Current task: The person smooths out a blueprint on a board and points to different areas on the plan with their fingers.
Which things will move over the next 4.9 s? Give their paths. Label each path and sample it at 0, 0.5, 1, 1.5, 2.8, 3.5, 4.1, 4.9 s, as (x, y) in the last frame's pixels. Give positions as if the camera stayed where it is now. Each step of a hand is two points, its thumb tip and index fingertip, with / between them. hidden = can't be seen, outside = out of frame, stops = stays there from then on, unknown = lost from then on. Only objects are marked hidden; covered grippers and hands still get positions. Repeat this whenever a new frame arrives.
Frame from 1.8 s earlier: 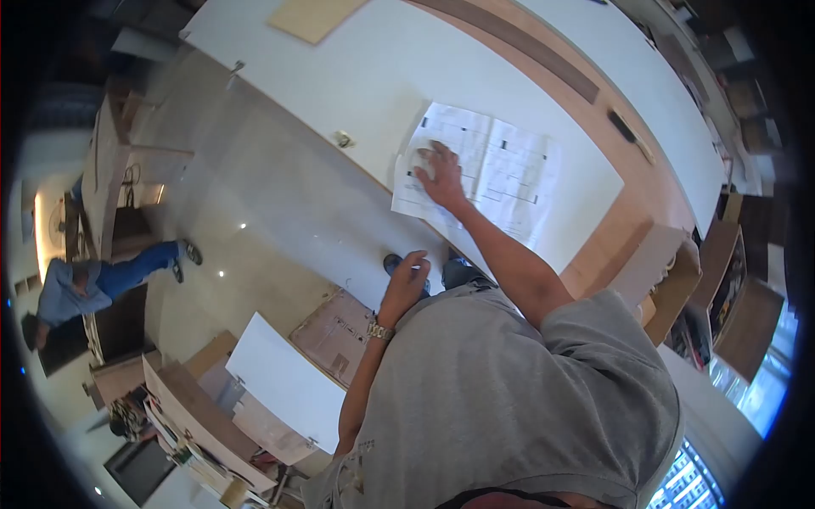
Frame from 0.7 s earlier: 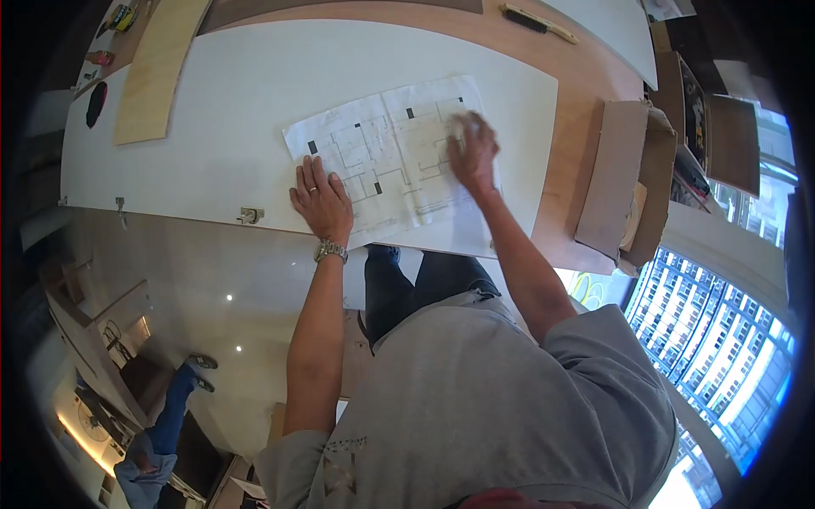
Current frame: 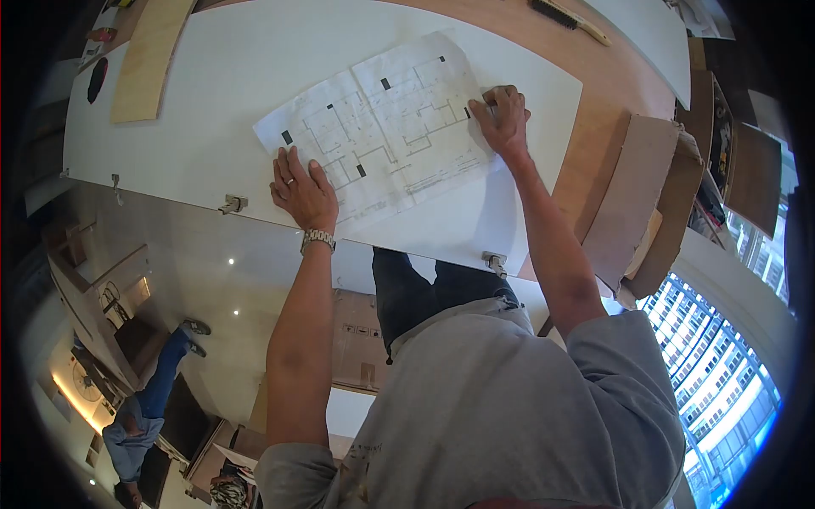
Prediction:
left hand: (314, 163)/(292, 148) (318, 161)/(292, 147) (325, 161)/(314, 137) (336, 157)/(314, 135) (385, 137)/(345, 120) (384, 137)/(345, 119) (380, 152)/(345, 122) (390, 149)/(343, 121)

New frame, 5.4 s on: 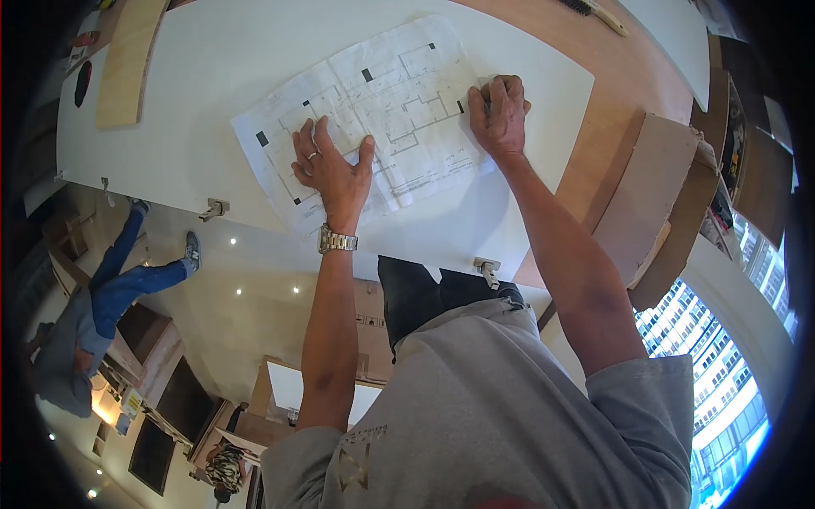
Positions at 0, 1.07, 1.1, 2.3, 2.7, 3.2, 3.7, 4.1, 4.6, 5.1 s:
left hand: (372, 141)/(321, 119) (370, 141)/(356, 107) (370, 141)/(357, 107) (382, 133)/(357, 105) (383, 131)/(356, 103) (382, 131)/(353, 101) (381, 130)/(353, 99) (383, 128)/(367, 93) (375, 130)/(354, 95) (345, 137)/(305, 113)

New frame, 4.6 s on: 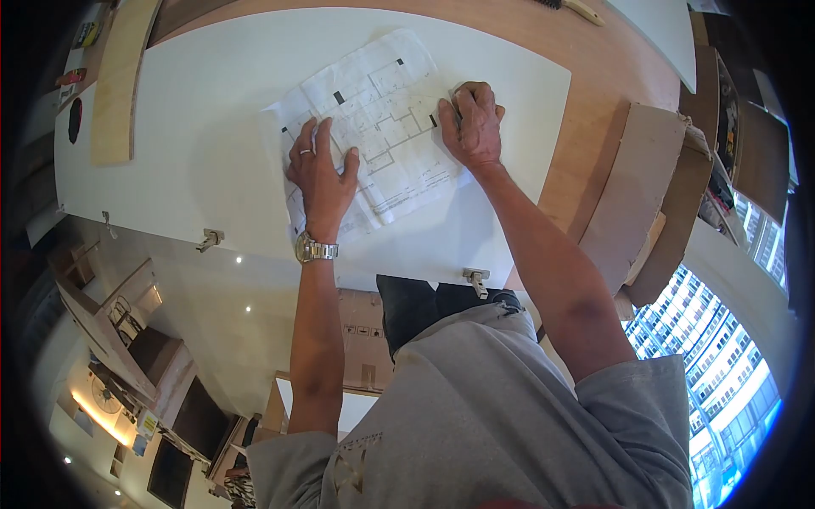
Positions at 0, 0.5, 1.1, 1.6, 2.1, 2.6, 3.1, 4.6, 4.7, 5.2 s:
left hand: (351, 153)/(327, 121) (323, 162)/(283, 142) (295, 180)/(256, 172) (278, 184)/(251, 178) (277, 186)/(252, 178) (269, 191)/(250, 178) stops

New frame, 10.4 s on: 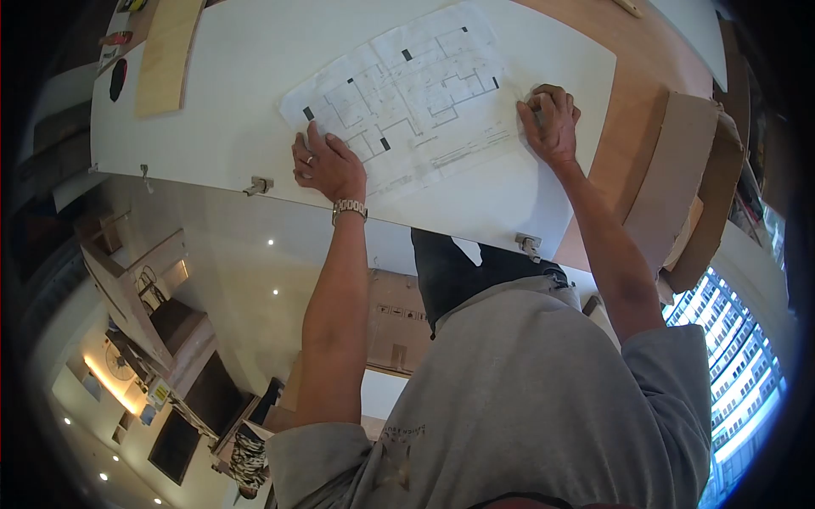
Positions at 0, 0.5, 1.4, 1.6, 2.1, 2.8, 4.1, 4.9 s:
left hand: (328, 137)/(308, 125) (347, 160)/(318, 147) (380, 155)/(355, 127) (381, 152)/(353, 142) (388, 150)/(345, 129) (388, 150)/(347, 133) (363, 177)/(350, 156) (390, 148)/(370, 82)
right hand: (521, 107)/(532, 106) (521, 105)/(532, 98) (525, 102)/(540, 85) (524, 102)/(539, 85) (523, 103)/(538, 86) (514, 110)/(521, 81) (515, 100)/(515, 72) (515, 102)/(517, 74)

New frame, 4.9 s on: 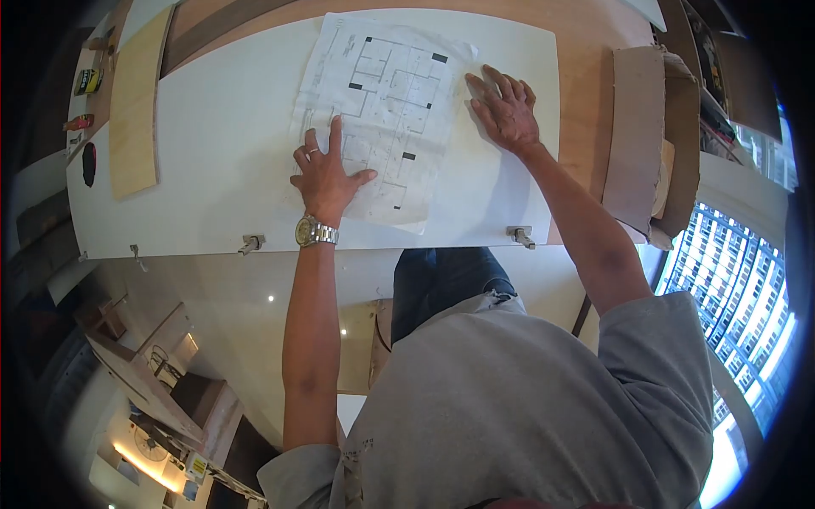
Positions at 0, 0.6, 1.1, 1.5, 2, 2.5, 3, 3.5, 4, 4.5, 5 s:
left hand: (370, 177)/(336, 120) (371, 180)/(329, 132) (351, 191)/(312, 165) (303, 177)/(268, 155) unknown
right hand: (474, 104)/(470, 77) (392, 161)/(409, 110) unknown

